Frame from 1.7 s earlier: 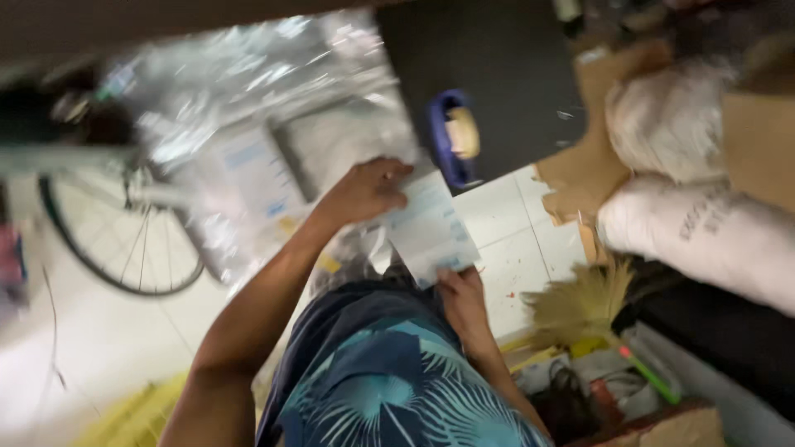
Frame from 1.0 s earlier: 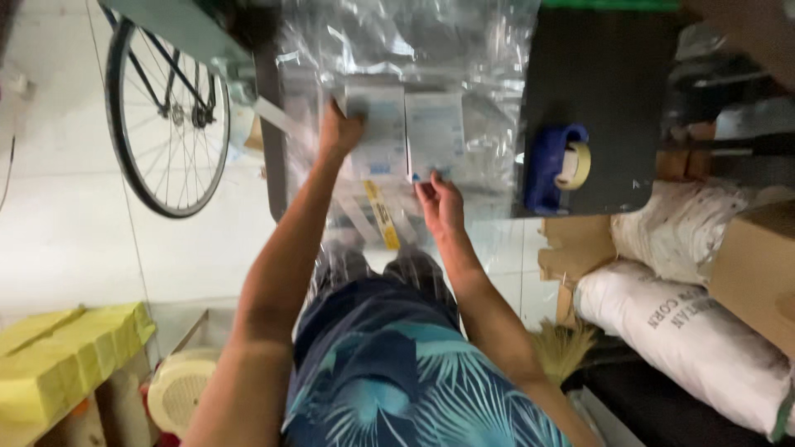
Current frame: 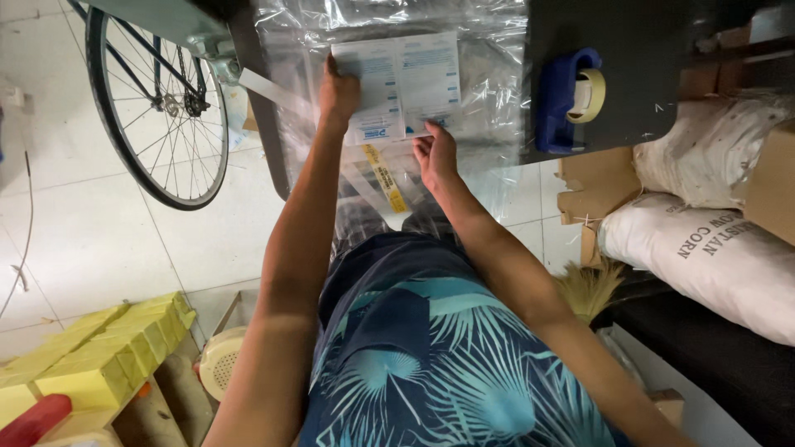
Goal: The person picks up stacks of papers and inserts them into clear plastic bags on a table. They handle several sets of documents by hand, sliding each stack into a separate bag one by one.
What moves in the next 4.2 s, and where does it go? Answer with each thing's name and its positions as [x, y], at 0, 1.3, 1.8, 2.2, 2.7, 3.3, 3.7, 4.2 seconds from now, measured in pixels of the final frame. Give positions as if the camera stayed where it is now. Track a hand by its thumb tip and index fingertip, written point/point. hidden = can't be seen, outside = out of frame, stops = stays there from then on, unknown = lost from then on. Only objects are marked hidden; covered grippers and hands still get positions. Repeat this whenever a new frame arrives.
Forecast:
left hand: [344, 86]/[330, 53] [356, 116]/[352, 99] [363, 100]/[349, 84] [354, 117]/[331, 68] [366, 48]/[375, 28] [378, 48]/[376, 26] [364, 126]/[334, 101] [359, 163]/[341, 142]
right hand: [431, 126]/[428, 124] [447, 108]/[452, 100] [445, 87]/[460, 80] [447, 104]/[456, 71] [424, 42]/[417, 6] [444, 129]/[434, 128] [461, 112]/[470, 100] [458, 166]/[469, 146]

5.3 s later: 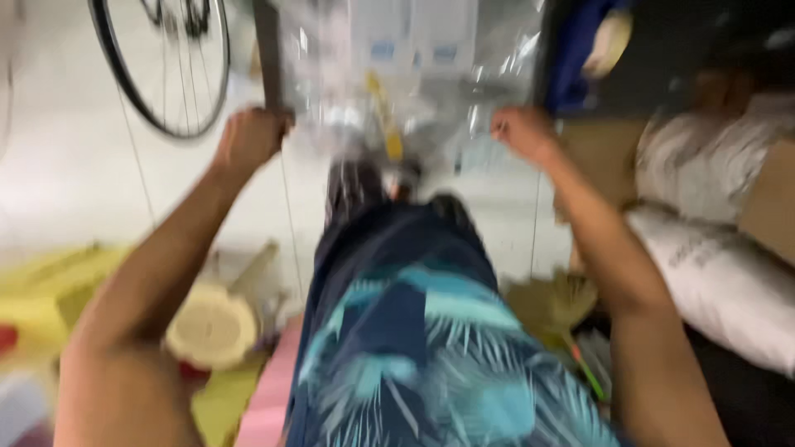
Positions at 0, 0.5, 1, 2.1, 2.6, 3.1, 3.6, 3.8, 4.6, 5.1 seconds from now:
clear plastic wrapping sheet: [407, 56] [399, 14] outside outside outside outside outside outside outside outside
left hand: [286, 127]/[280, 130] [245, 14]/[262, 5] outside [400, 23]/outside [392, 10]/outside [419, 18]/[426, 7] [415, 35]/outside [412, 29]/outside [407, 21]/[402, 12] [410, 33]/outside
right hand: [493, 134]/[490, 132] [516, 13]/outside [430, 12]/outside [430, 7]/outside [432, 1]/outside outside [428, 21]/outside [420, 17]/outside outside outside

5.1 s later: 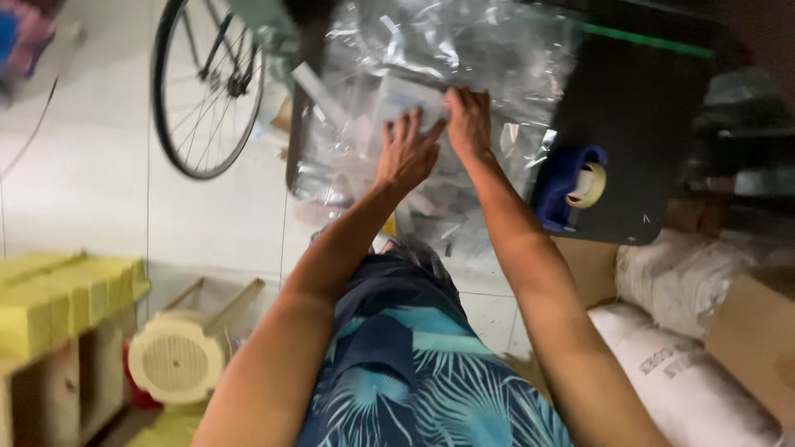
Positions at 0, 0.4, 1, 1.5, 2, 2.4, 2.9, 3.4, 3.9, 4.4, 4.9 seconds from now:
clear plastic wrapping sheet: [437, 97] [438, 107] [447, 92] [448, 102] [441, 104] [436, 111] [440, 111] [442, 110] [439, 113] [440, 113] [451, 114]
left hand: [440, 149]/[445, 121] [456, 163]/[450, 120] [458, 154]/[448, 120] [458, 163]/[450, 124] [463, 153]/[449, 123] [454, 145]/[445, 138] [446, 147]/[443, 155] [446, 163]/[449, 132] [474, 176]/[467, 132] [456, 159]/[466, 132] [444, 144]/[448, 93]
right hand: [449, 97]/[455, 102] [560, 53]/[603, 38] [563, 111]/[566, 86] [470, 99]/[481, 57] [468, 124]/[468, 124] [468, 144]/[460, 126] [517, 71]/[506, 71] [477, 140]/[482, 131] [495, 131]/[490, 120] [520, 190]/[538, 182] [468, 141]/[488, 99]

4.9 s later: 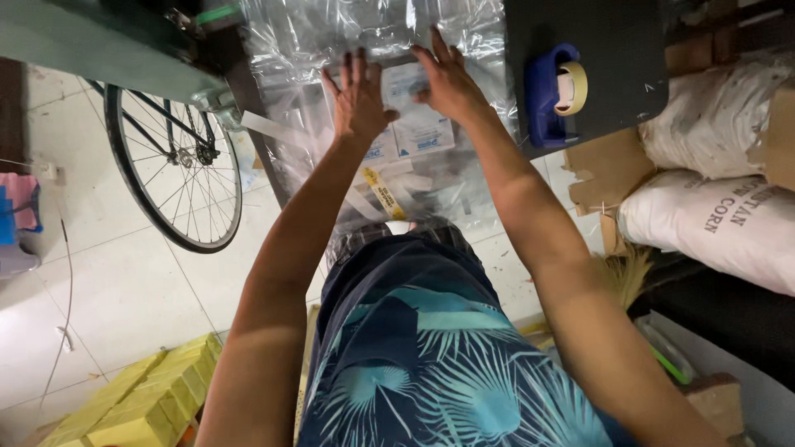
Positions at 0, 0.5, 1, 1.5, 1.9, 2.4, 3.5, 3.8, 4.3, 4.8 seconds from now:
clear plastic wrapping sheet: [388, 81] [381, 83] [383, 83] [384, 80] [385, 75] [386, 81] [385, 79] [385, 81] [382, 78] [377, 69]
left hand: [397, 113]/[375, 61] [393, 114]/[362, 66] [391, 110]/[362, 69] [385, 95]/[377, 82] [395, 94]/[376, 78] [396, 101]/[378, 81] [398, 108]/[385, 60] [396, 107]/[386, 75] [391, 99]/[389, 71] [409, 116]/[408, 96]
right hand: [417, 99]/[415, 47] [420, 111]/[441, 67] [426, 116]/[442, 62] [413, 89]/[400, 69] [407, 79]/[404, 67] [410, 91]/[405, 77] [410, 65]/[404, 51] [405, 93]/[403, 71] [404, 80]/[402, 73] [402, 41]/[402, 20]

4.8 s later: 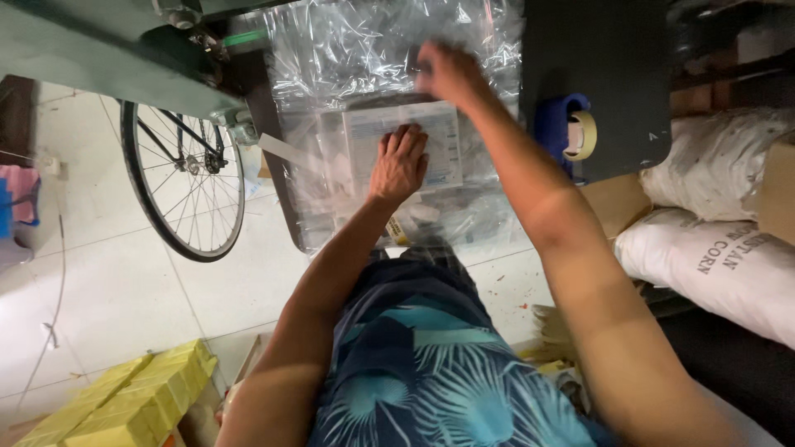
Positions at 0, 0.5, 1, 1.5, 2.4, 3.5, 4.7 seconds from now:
clear plastic wrapping sheet: [397, 109] [397, 112] [395, 116] [402, 132] [402, 141] [396, 148] [396, 147]
left hand: [425, 156]/[425, 137] [425, 156]/[426, 130] [427, 157]/[422, 128] [423, 170]/[424, 134] [421, 176]/[422, 174] [401, 197]/[409, 171] [387, 189]/[393, 170]
right hand: [423, 83]/[425, 64] [488, 38]/[484, 29] [422, 130]/[413, 73] [437, 151]/[437, 147] [455, 176]/[463, 165] [535, 206]/[536, 208] [583, 163]/[567, 167]

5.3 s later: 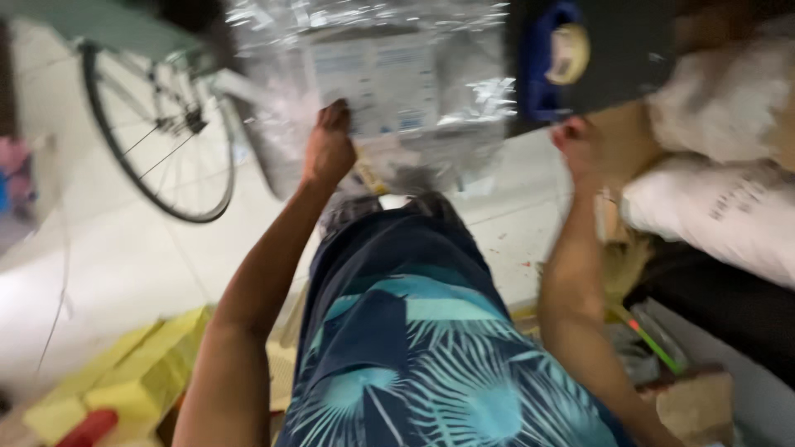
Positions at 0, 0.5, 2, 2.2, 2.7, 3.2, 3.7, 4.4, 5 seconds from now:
white paper stack with blue print: [405, 84] [405, 84] [380, 87] [380, 85] [377, 97] stops
white paper stack with blue print: [344, 91] [344, 91] [383, 149] [382, 145] [381, 156] stops
clear plastic wrapping sheet: [373, 84] [375, 86] [382, 116] [381, 112] [378, 121] stops
left hand: [342, 141]/[350, 114] [330, 140]/[351, 102] [361, 123]/[337, 106] [351, 129]/[357, 118] [337, 63]/[320, 52] [338, 36]/outside [339, 54]/[351, 35] [321, 24]/[320, 19] [342, 36]/[350, 46]
right hand: [558, 130]/[558, 130] [354, 121]/[383, 76] [410, 135]/[424, 122] [394, 99]/[420, 95] [396, 69]/[414, 36] [349, 83]/[355, 51] [349, 55]/[355, 43] [351, 80]/[368, 60] [350, 62]/[390, 19]

